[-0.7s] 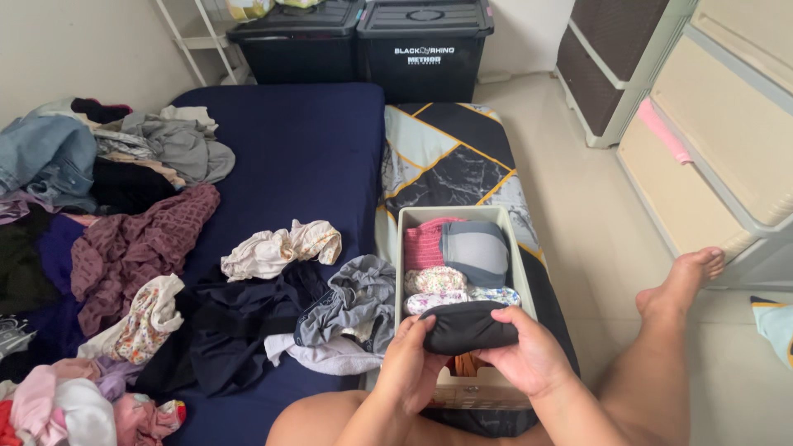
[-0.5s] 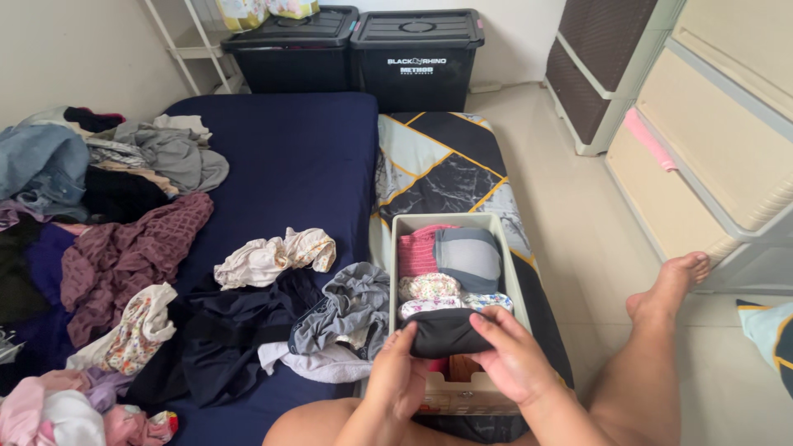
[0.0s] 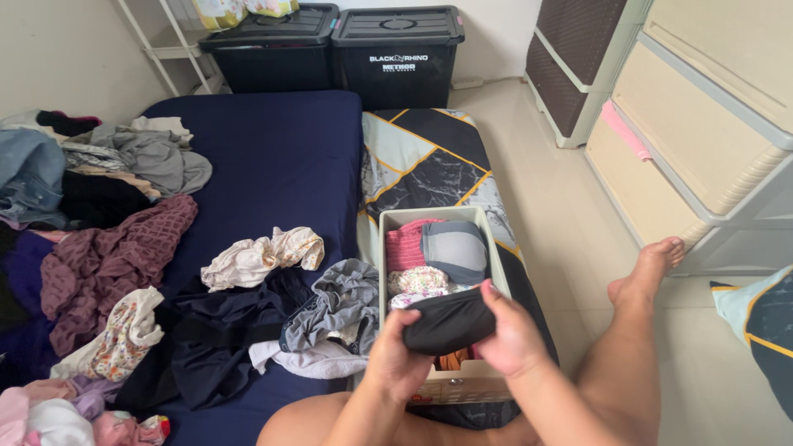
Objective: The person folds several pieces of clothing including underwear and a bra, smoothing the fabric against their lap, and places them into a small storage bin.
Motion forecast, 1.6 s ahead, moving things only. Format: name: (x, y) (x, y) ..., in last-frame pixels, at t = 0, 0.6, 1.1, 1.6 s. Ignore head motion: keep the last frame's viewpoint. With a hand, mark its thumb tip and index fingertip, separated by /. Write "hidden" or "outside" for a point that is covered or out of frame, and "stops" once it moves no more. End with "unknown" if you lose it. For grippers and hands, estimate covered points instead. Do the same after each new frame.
folded black underwear: (449, 322) (442, 329) (485, 322) (473, 325)
left hand: (413, 311)/(435, 304) (409, 308)/(426, 301) (456, 335)/(455, 323) (499, 442)/(502, 433)
right hand: (488, 287)/(468, 287) (475, 290)/(463, 292) (455, 277)/(470, 279) (454, 274)/(469, 283)

